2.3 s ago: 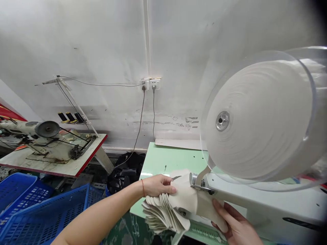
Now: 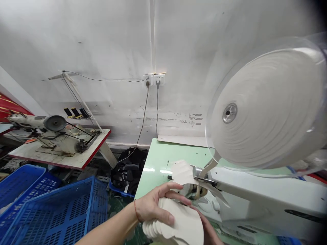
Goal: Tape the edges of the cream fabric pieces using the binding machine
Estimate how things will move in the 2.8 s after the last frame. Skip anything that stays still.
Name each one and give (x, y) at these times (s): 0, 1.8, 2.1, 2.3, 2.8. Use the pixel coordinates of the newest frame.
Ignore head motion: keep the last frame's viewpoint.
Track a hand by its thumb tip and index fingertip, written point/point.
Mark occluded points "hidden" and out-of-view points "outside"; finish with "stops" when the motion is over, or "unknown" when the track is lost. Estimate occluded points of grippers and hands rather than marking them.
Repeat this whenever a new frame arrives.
stack of cream fabric pieces: (176, 223) (172, 204) (177, 222) (164, 217) (170, 201)
left hand: (176, 228)/(184, 189) (180, 182)/(177, 191) (178, 221)/(182, 193) (179, 216)/(179, 181) (182, 184)/(178, 187)

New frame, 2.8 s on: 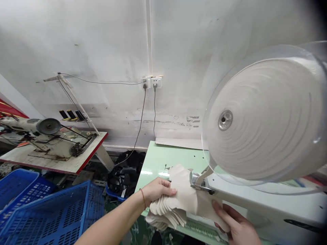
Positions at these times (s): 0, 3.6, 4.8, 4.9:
stack of cream fabric pieces: (166, 211) (166, 212) (162, 232) (167, 218)
left hand: (178, 193)/(174, 195) (179, 190)/(171, 191) (178, 216)/(178, 204) (184, 196)/(175, 202)
right hand: (213, 201)/(213, 202) (211, 197)/(211, 195) unknown

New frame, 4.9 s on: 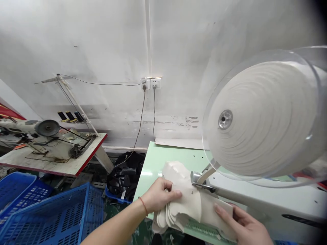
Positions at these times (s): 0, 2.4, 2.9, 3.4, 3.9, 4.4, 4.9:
stack of cream fabric pieces: (170, 216) (170, 213) (171, 205) (175, 235) (175, 217) (175, 206) (172, 229)
left hand: (186, 195)/(177, 201) (183, 196)/(174, 195) (182, 185)/(176, 187) outside/(182, 207) (187, 193)/(182, 198) (181, 179)/(179, 193) (175, 237)/(178, 187)
right hand: (215, 202)/(213, 197) (218, 205)/(216, 203) (212, 191)/(213, 189) unknown

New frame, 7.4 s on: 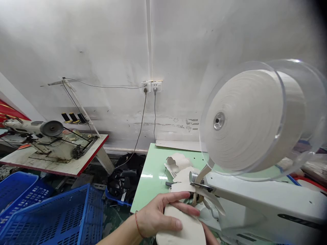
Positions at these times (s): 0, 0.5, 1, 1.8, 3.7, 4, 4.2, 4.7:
stack of cream fabric pieces: (181, 228) (180, 221) (176, 206) (182, 225) hidden hidden hidden hidden
stack of cream fabric pieces: hidden hidden hidden hidden outside outside outside (202, 241)
left hand: (183, 229)/(189, 195) (180, 211)/(178, 203) (184, 190)/(181, 193) outside/(184, 199) unknown

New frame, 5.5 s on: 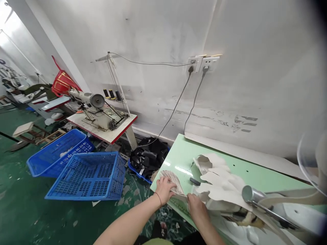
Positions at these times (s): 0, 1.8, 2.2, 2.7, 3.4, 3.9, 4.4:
chain of taped cream fabric pieces: (219, 178) (219, 178) (219, 178) (219, 178) (221, 173) (221, 171) (218, 161)
cream fabric piece: hidden (254, 227) (245, 217) (232, 200) (228, 195) (235, 199) (224, 190)
left hand: (177, 196)/(176, 187) (247, 213)/(220, 198) (234, 200)/(213, 192) (214, 175)/(210, 197) (236, 187)/(242, 185) (255, 192)/(242, 184) (219, 146)/(217, 151)

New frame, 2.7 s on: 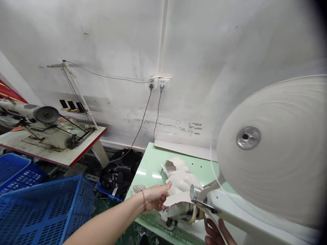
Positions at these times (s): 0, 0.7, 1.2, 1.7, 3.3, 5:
chain of taped cream fabric pieces: (179, 174) (177, 177) (178, 175) (176, 166) (187, 167) (189, 174)
cream fabric piece: (185, 200) (180, 197) (185, 200) (179, 193) hidden hidden
left hand: (171, 181)/(170, 203) (184, 189)/(190, 184) (196, 189)/(190, 183) (174, 153)/(174, 157) (195, 148)/(194, 146) (128, 166)/(125, 166)

